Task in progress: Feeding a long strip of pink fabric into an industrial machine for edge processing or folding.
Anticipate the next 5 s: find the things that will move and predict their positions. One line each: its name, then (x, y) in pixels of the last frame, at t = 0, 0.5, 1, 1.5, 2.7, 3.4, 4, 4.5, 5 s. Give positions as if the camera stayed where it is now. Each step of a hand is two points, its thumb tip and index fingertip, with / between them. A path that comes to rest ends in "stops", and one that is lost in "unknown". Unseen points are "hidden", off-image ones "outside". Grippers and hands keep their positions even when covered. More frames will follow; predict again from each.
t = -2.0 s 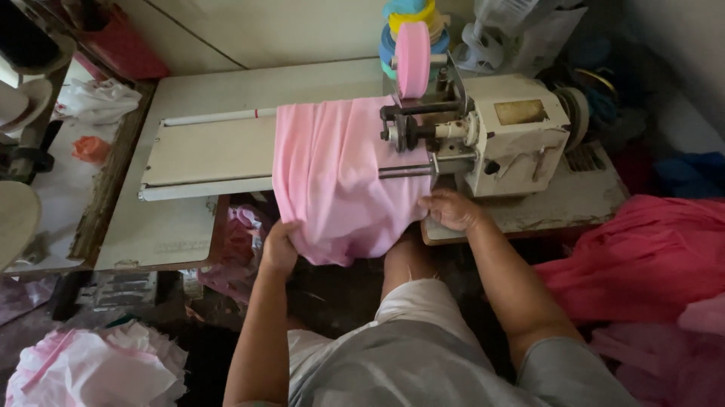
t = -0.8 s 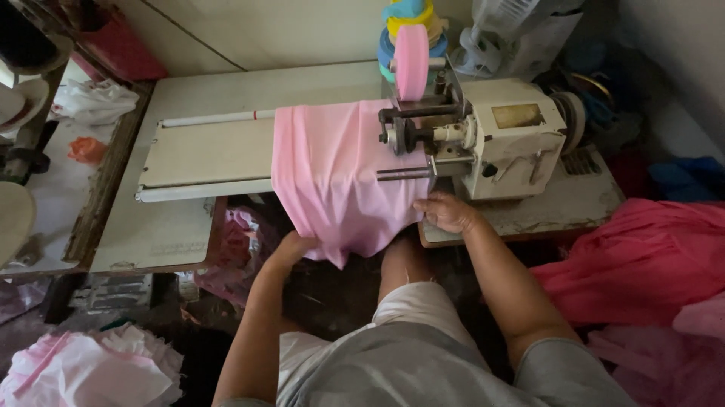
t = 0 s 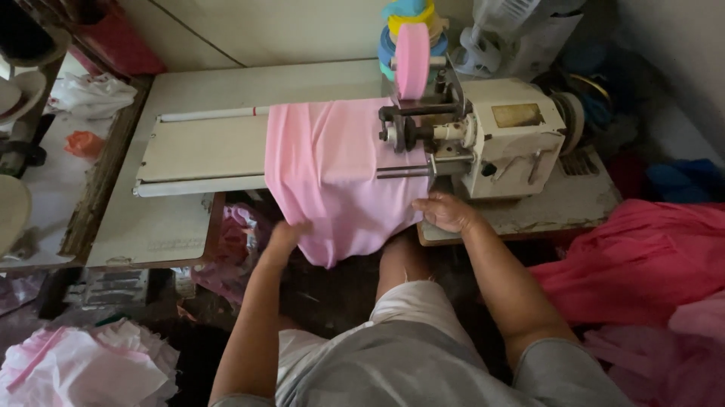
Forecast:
left hand: (306, 222)/(300, 226) (298, 212)/(296, 204) (306, 222)/(306, 217) (301, 215)/(303, 209) (296, 218)/(297, 212) (291, 213)/(289, 208) (314, 229)/(310, 223) (306, 220)/(307, 209) (320, 232)/(314, 228)

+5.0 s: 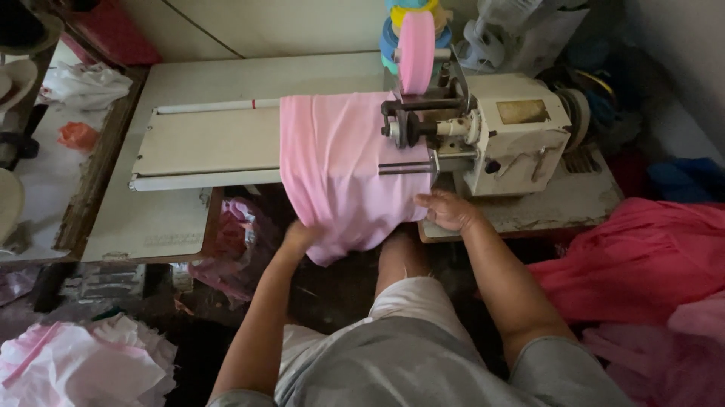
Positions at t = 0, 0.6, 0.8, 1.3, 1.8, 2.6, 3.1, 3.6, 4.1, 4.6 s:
left hand: (318, 227)/(312, 223) (304, 218)/(308, 214) (324, 226)/(319, 221) (309, 218)/(311, 213) (315, 214)/(313, 206) (312, 218)/(311, 211) (322, 222)/(317, 220) (311, 219)/(311, 218) (303, 212)/(305, 208) (325, 223)/(321, 213)

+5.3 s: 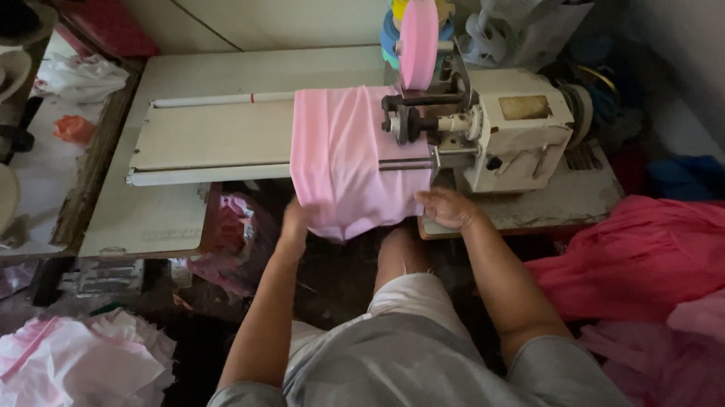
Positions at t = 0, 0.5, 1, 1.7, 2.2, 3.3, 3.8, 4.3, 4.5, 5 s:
left hand: (315, 212)/(314, 199) (326, 213)/(322, 211) (320, 203)/(319, 193) (317, 212)/(317, 211) (316, 200)/(316, 195) (321, 206)/(323, 196) (329, 211)/(326, 202) (334, 216)/(330, 212) (319, 197)/(320, 193) (331, 215)/(326, 207)

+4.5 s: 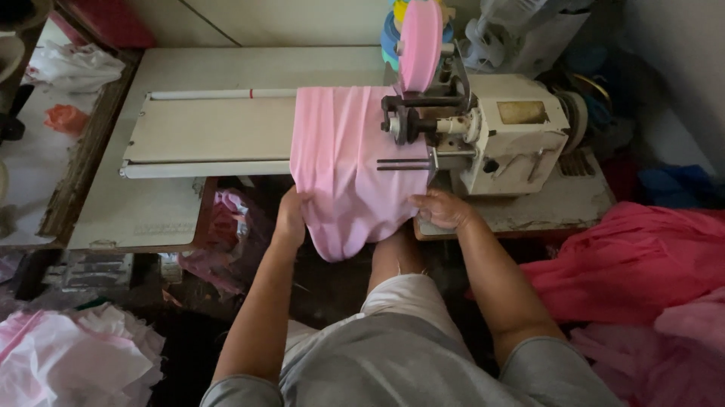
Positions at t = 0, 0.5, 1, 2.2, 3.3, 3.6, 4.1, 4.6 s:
left hand: (317, 196)/(318, 192) (328, 214)/(323, 206) (333, 218)/(326, 215) (332, 213)/(332, 212) (327, 207)/(327, 207) (335, 213)/(334, 208) (327, 197)/(326, 190) (328, 206)/(329, 196)
right hand: (401, 193)/(411, 209) (403, 193)/(408, 208) (404, 194)/(412, 210) (411, 188)/(407, 202) (408, 190)/(416, 209) (412, 193)/(409, 204) (405, 194)/(404, 211) (408, 195)/(397, 205)

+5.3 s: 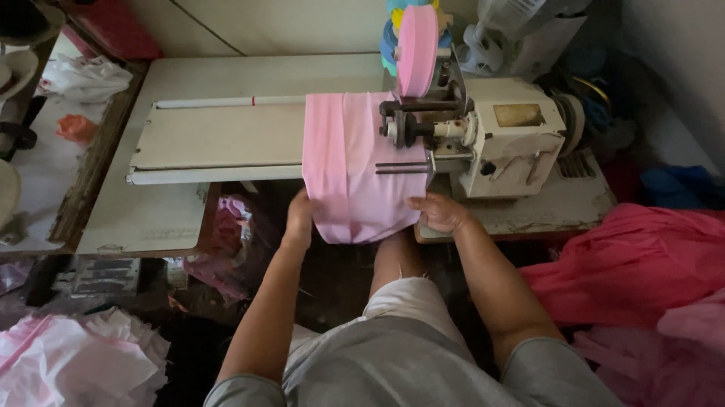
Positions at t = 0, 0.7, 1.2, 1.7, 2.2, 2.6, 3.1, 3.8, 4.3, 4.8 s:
left hand: (322, 206)/(324, 193) (341, 216)/(342, 208) (341, 218)/(341, 209) (345, 228)/(340, 228) (343, 228)/(342, 225) (351, 214)/(345, 208) (338, 200)/(341, 198) (347, 210)/(347, 203) (342, 203)/(340, 195) (336, 207)/(336, 201)
right hand: (407, 199)/(394, 208) (407, 193)/(409, 210) (409, 198)/(397, 205) (408, 195)/(408, 211) (411, 193)/(408, 206) (410, 196)/(401, 204) (406, 197)/(400, 207) (410, 196)/(400, 203) stops

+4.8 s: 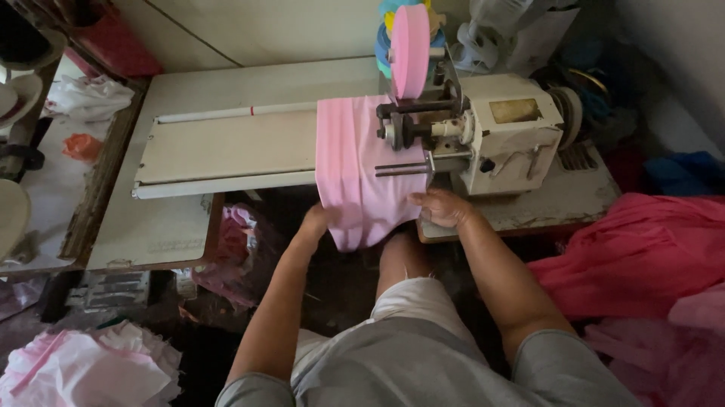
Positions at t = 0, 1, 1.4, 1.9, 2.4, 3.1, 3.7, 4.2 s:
left hand: (337, 210)/(336, 204) (337, 215)/(341, 201) (334, 225)/(336, 217) (328, 226)/(328, 225) (322, 227)/(323, 222) (325, 229)/(324, 226) (320, 222)/(319, 211) (334, 231)/(327, 229)
right hand: (410, 196)/(398, 199) (404, 193)/(422, 211) (410, 197)/(404, 203) (411, 198)/(403, 202) (412, 197)/(399, 200) (412, 199)/(401, 203) (413, 199)/(402, 205) (412, 200)/(403, 209)

